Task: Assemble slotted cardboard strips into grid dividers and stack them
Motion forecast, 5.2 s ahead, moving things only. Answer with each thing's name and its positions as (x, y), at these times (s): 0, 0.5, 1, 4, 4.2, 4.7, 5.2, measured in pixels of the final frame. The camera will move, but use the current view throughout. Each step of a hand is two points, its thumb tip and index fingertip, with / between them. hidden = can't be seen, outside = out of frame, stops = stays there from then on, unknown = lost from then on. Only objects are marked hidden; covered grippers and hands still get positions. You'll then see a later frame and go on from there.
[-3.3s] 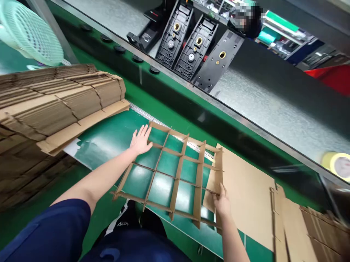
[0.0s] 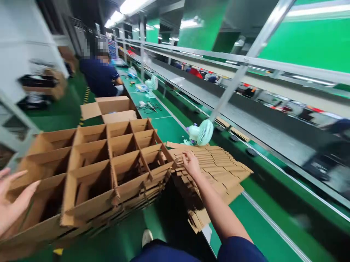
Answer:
small bunch of slotted cardboard strips: hidden (215, 199) (230, 196) (261, 244) stops
right hand: (184, 157)/(182, 155) outside outside outside outside outside outside

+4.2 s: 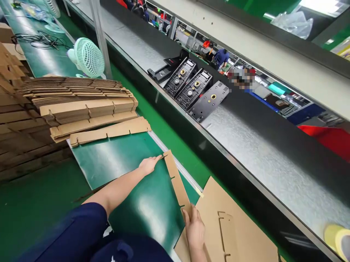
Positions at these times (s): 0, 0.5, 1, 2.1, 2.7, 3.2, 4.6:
short slotted cardboard strip: (159, 158) hidden hidden (148, 160) (147, 160) (150, 159) (141, 163)
long slotted cardboard strip: (183, 200) (186, 195) (195, 192) stops
long slotted cardboard strip: hidden hidden hidden hidden (181, 205) (182, 209) (177, 216)
left hand: (151, 167)/(161, 156) (155, 162)/(166, 152) (162, 155)/(171, 146) (139, 166)/(144, 159) (145, 162)/(153, 151) (145, 164)/(154, 151) (124, 174)/(128, 168)
right hand: (186, 210)/(190, 205) (190, 202)/(189, 197) (204, 204)/(203, 198) unknown

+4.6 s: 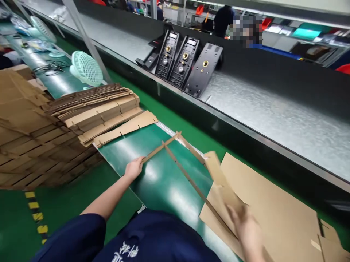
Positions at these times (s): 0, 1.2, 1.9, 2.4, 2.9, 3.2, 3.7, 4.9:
long slotted cardboard strip: (201, 159) (201, 159) (201, 159) (201, 159) (201, 159) (201, 159) (201, 159) (183, 173)
long slotted cardboard strip: (198, 191) (198, 191) (198, 191) (198, 191) (198, 191) (198, 191) (198, 191) (188, 192)
long slotted cardboard strip: (232, 204) (174, 192) (183, 198) (183, 198) (183, 198) (183, 198) (183, 198) (176, 191)
long slotted cardboard strip: hidden hidden outside (229, 211) (161, 213) (161, 215) (165, 210) (169, 191)
left hand: (142, 162)/(144, 157) (138, 169)/(144, 157) unknown
right hand: (230, 205)/(237, 207) (200, 200)/(200, 195) outside (236, 249)/(233, 228) (175, 231)/(167, 217) (174, 232)/(166, 218) (178, 224)/(169, 213) (207, 231)/(204, 225)

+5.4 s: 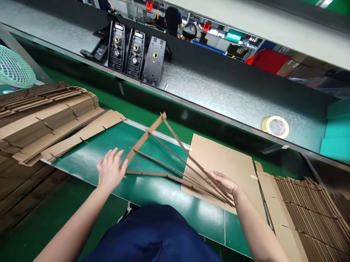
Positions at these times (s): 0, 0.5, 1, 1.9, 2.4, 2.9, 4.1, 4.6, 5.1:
short slotted cardboard strip: (139, 143) (147, 143) (142, 152) stops
long slotted cardboard strip: (196, 162) (197, 153) (194, 148) stops
long slotted cardboard strip: (176, 172) (180, 172) (180, 172) (174, 180) (171, 178) stops
long slotted cardboard strip: (170, 178) (172, 189) (168, 200) (163, 202) (159, 199) (156, 199) (159, 201) (159, 202) (162, 202)
short slotted cardboard strip: hidden hidden hidden hidden (85, 129) (87, 131) (238, 196) (234, 198) (228, 193)
left hand: (125, 161)/(122, 152) (140, 167)/(136, 165) (133, 181)/(129, 176) (134, 182)/(131, 176) (93, 146)/(86, 137) (81, 145)/(76, 139) (169, 200)/(179, 190) (161, 208)/(174, 211) (162, 209)/(175, 211)
right hand: (212, 173)/(210, 176) (210, 177)/(213, 171) (210, 183)/(213, 179) (208, 213)/(214, 203) unknown

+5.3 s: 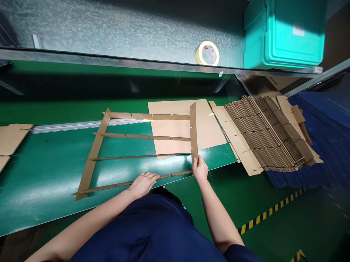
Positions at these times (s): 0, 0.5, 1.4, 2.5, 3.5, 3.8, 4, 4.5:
long slotted cardboard strip: (141, 156) (140, 155) (138, 152) (138, 151) (141, 148) (130, 145) stops
long slotted cardboard strip: (139, 181) (163, 159) stops
left hand: (154, 182)/(161, 176) (184, 154)/(185, 153) (184, 140)/(184, 136) (186, 147)/(188, 148) (186, 153)/(186, 153) (188, 130)/(186, 128) (185, 123)/(184, 122) (175, 117)/(180, 114)
right hand: (196, 158)/(195, 158) (196, 158)/(195, 158) (196, 157)/(195, 159) (194, 156)/(193, 157) (191, 154)/(193, 153) (191, 142)/(194, 137) stops

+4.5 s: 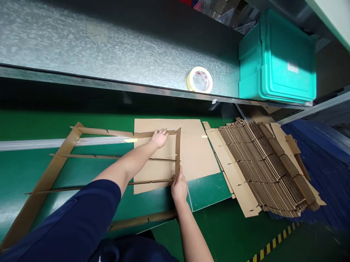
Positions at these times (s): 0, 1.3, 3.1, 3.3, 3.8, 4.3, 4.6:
left hand: (163, 139)/(169, 136) (170, 159)/(173, 160) (172, 139)/(178, 134) (177, 141)/(178, 133) (172, 138)/(178, 133) (169, 138)/(177, 134) (165, 140)/(170, 132)

